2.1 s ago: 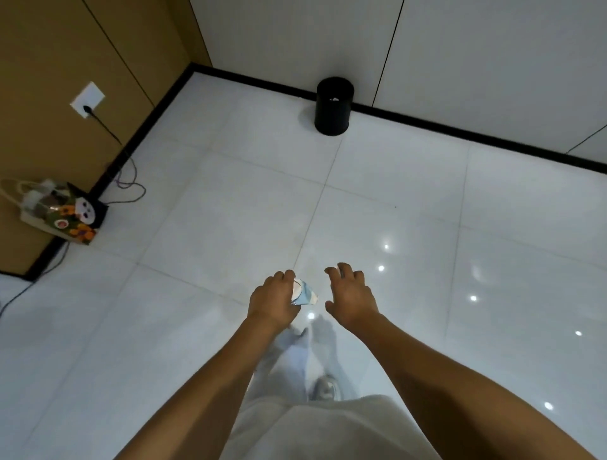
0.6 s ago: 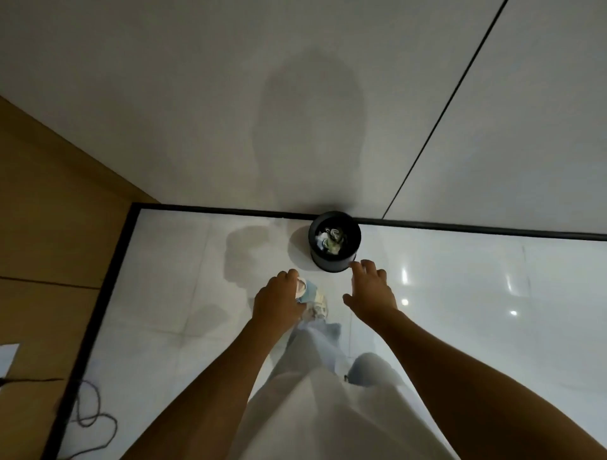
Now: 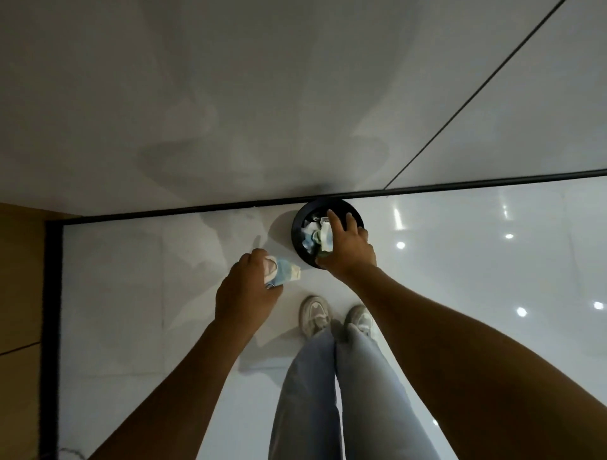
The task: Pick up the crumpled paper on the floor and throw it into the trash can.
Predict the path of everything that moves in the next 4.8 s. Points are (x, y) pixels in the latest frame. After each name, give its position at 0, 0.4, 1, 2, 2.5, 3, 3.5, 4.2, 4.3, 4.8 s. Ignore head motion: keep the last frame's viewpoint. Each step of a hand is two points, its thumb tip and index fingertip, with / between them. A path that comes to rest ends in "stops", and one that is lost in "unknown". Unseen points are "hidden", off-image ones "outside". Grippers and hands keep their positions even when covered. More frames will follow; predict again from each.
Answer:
crumpled blue and white paper cup: (280, 271) (326, 234) hidden hidden hidden hidden hidden hidden hidden hidden
left hand: (283, 279)/(265, 254) (330, 249)/(313, 219) (424, 309)/(417, 274) outside outside outside outside outside outside outside
right hand: (318, 259)/(331, 210) (358, 273)/(368, 237) (438, 339)/(451, 306) outside outside outside outside outside outside outside

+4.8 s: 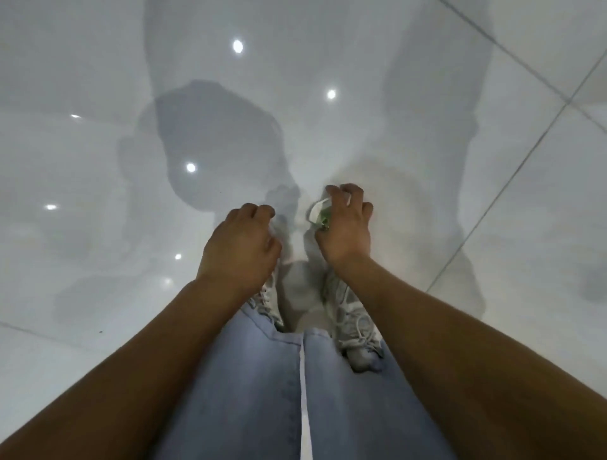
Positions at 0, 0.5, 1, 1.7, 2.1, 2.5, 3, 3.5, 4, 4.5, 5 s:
crumpled green paper cup: (322, 213) (319, 240) hidden hidden hidden hidden hidden outside hidden hidden hidden
left hand: (276, 232)/(273, 207) (288, 245)/(280, 206) unknown
right hand: (323, 229)/(327, 191) (312, 261)/(319, 193) unknown

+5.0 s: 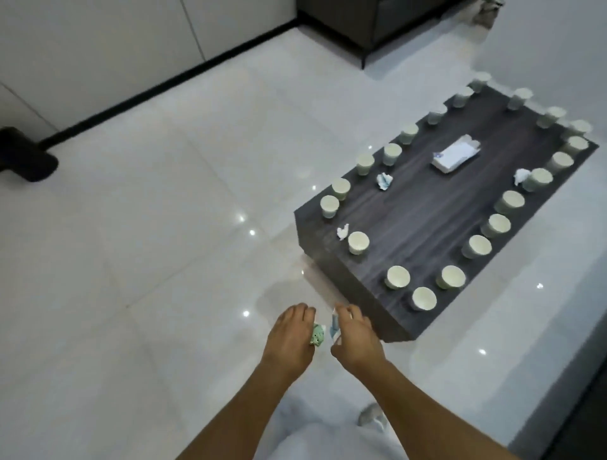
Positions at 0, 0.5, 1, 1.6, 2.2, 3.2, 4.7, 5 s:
crumpled green paper cup: (317, 335) (105, 292) (18, 198) outside outside outside hidden hidden
crumpled blue and white paper cup: (335, 326) (139, 275) (51, 182) outside outside outside hidden hidden
left hand: (311, 333)/(315, 300) (101, 297)/(96, 271) (16, 201)/(6, 190) outside outside outside outside outside
right hand: (334, 342)/(336, 299) (141, 289)/(136, 254) (56, 193)/(47, 169) outside outside outside outside outside

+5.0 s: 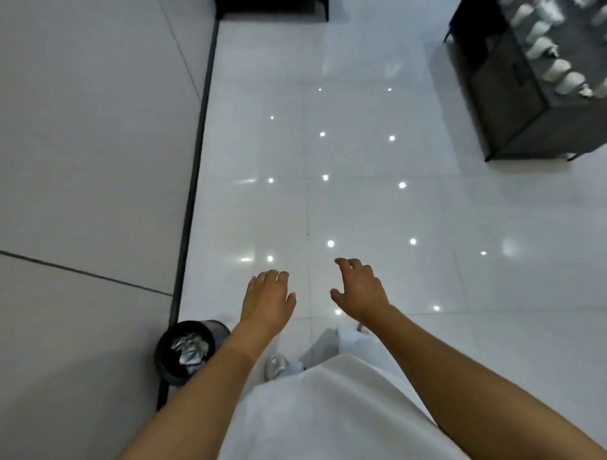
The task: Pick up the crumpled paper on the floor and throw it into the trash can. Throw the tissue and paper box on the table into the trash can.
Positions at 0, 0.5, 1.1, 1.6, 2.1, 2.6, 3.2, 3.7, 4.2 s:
small crumpled white tissue: (586, 91) (586, 91) (586, 91) (586, 91) (586, 91) (586, 91) (586, 91) (589, 87) (601, 46)
left hand: (293, 287)/(286, 270) (481, 220)/(468, 208) (561, 122)/(551, 117) outside/(600, 47) outside outside (600, 42)/(595, 44) (590, 58)/(589, 60) outside/(603, 45)
right hand: (333, 287)/(338, 256) (507, 243)/(516, 221) (580, 148)/(592, 138) outside outside outside (600, 75)/(601, 77) (591, 86)/(592, 86) (600, 47)/outside

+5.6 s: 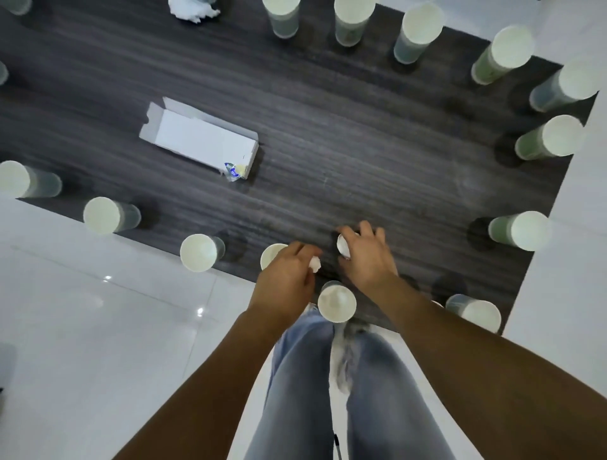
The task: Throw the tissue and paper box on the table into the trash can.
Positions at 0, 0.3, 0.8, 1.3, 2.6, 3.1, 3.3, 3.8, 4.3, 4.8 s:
small crumpled white tissue: (315, 264) (371, 291) outside outside hidden hidden hidden outside outside hidden
crumpled white and blue paper: (344, 245) (410, 277) outside outside outside outside outside outside hidden hidden
left hand: (311, 264)/(318, 248) (363, 292)/(372, 274) outside outside outside outside outside outside outside outside
right hand: (344, 255)/(339, 227) (402, 288)/(407, 249) outside outside outside outside outside outside outside outside

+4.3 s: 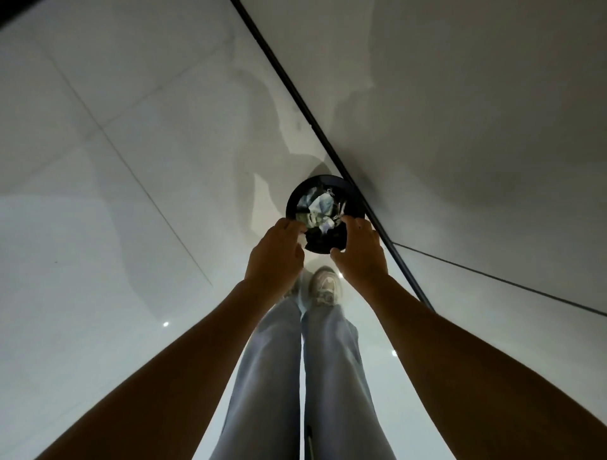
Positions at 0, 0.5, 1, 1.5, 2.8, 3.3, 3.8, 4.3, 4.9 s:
left hand: (300, 240)/(304, 225) (313, 234)/(309, 215) (184, 402)/(179, 371) outside outside outside outside outside outside
right hand: (335, 246)/(344, 215) (338, 260)/(346, 229) (194, 385)/(177, 340) outside outside outside outside outside outside

